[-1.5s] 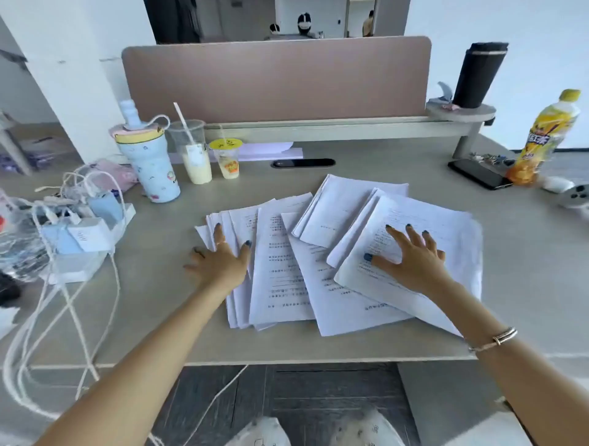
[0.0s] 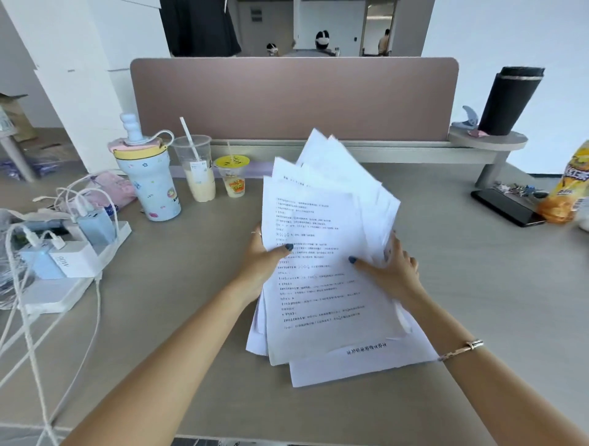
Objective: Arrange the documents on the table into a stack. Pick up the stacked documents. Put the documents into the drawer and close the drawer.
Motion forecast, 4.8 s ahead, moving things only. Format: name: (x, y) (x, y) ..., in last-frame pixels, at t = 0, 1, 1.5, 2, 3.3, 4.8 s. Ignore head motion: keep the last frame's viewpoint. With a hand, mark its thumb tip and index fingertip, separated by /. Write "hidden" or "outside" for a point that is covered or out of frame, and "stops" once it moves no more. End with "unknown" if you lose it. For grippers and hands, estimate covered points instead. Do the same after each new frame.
stack of white printed documents: (327, 262) (345, 195) (341, 201) (357, 210) (404, 224) hidden
left hand: (291, 247)/(278, 223) (314, 184)/(300, 158) (310, 216)/(296, 195) (322, 231)/(307, 209) (380, 247)/(368, 224) outside
right hand: (351, 258)/(391, 231) (377, 171)/(381, 159) (371, 218)/(380, 214) (377, 257)/(382, 243) (459, 264)/(468, 273) outside

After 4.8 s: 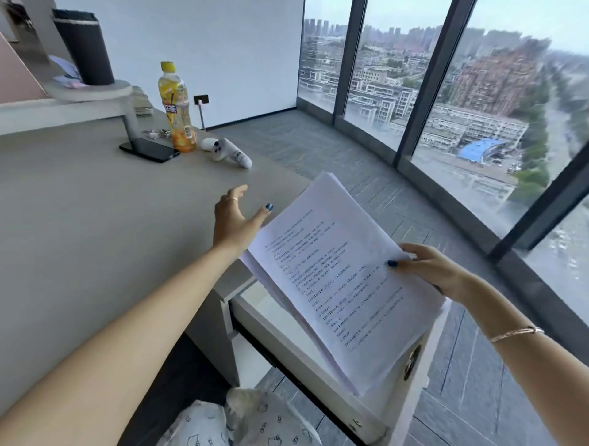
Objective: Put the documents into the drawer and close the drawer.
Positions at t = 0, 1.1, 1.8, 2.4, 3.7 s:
stack of white printed documents: (342, 280) (333, 309) (333, 309) (333, 309) hidden
light gray desk drawer: (354, 368) (354, 368) (341, 324) (323, 310) (284, 255)
left hand: (266, 207)/(247, 188) (285, 226)/(272, 215) (289, 224)/(275, 214) (289, 226)/(276, 215) (274, 218)/(270, 215)
right hand: (390, 266)/(382, 256) (352, 301)/(353, 275) (342, 308)/(343, 299) (324, 330)/(355, 270) (262, 275)/(301, 236)

